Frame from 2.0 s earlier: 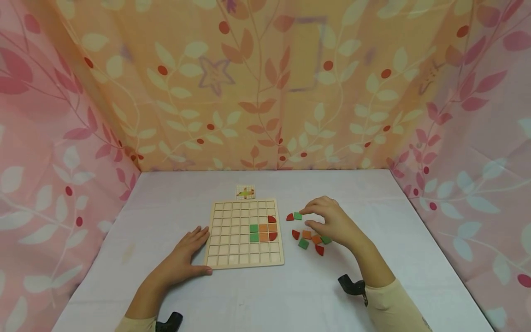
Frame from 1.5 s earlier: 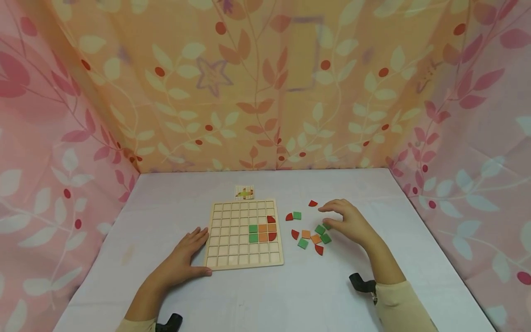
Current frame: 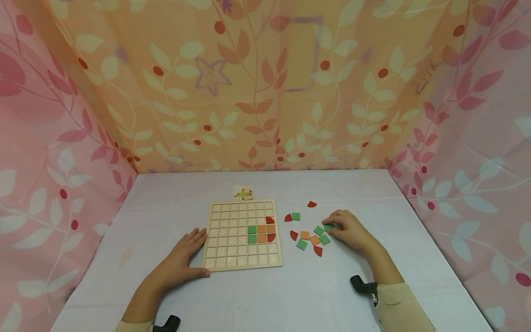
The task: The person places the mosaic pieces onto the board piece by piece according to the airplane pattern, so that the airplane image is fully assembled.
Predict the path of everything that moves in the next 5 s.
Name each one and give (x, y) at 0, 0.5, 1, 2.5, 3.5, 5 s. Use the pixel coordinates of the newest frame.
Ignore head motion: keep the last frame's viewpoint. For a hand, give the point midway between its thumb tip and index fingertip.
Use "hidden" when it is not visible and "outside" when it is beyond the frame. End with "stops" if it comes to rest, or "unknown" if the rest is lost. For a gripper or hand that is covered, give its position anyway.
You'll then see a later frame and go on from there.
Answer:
green square tile: (327, 227) (327, 224) (319, 217) (262, 220) (243, 230) (242, 231)
right hand: (325, 229) (325, 226) (317, 219) (258, 220) (238, 230) (236, 233)

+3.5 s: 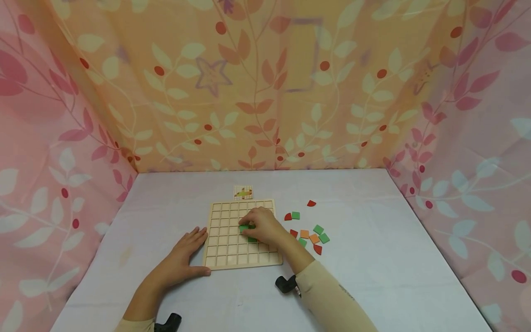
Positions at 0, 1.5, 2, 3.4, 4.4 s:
right hand: (238, 229) (236, 232) (249, 220) (323, 230) (324, 238)

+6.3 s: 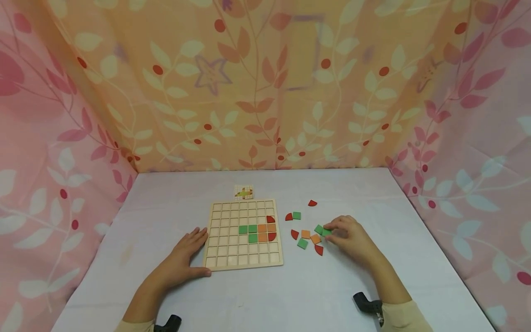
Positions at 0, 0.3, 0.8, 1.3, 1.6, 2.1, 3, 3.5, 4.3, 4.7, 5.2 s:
green square tile: (327, 233) (323, 226) (307, 218) (283, 215) (267, 218) (249, 226) (242, 237) stops
right hand: (324, 235) (321, 229) (305, 220) (280, 217) (263, 220) (245, 228) (238, 239) (238, 241) (237, 242) (242, 235) (274, 220)

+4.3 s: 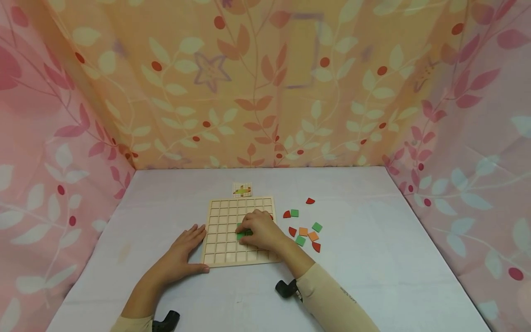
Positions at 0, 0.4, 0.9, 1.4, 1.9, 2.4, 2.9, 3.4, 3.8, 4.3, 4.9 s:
orange square tile: (303, 231) (303, 231) (303, 231) (303, 231) (303, 231) (303, 231) (303, 231) (303, 231) (304, 231) (300, 222) (284, 209)
right hand: (235, 239) (240, 232) (273, 217) (297, 220) (301, 223) (301, 229) (302, 232) (302, 234) (301, 233) (299, 223) (282, 211)

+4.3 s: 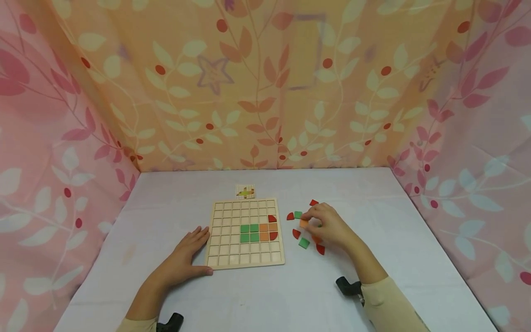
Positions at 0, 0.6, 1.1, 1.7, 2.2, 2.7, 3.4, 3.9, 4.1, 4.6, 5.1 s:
orange square tile: (304, 224) (287, 211) (268, 211) (251, 216) (246, 219) stops
right hand: (302, 225) (285, 213) (265, 212) (248, 216) (241, 219) (241, 219) (240, 220) (240, 221) (240, 220) (259, 206) (285, 210)

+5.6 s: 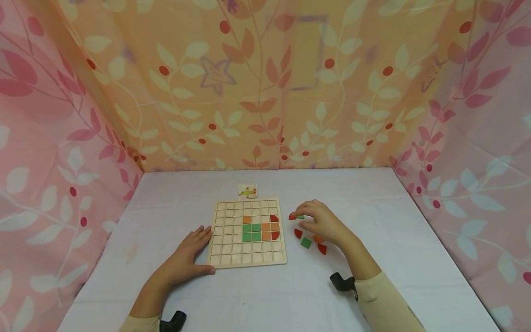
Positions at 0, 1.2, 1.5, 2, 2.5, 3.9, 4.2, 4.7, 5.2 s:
red quarter-circle tile: (298, 233) (298, 234) (297, 235) (296, 236) (295, 234) (278, 212) (267, 207) (254, 206) (247, 209)
right hand: (294, 222) (295, 235) (294, 236) (292, 237) (292, 236) (276, 216) (265, 210) (251, 207) (244, 210)

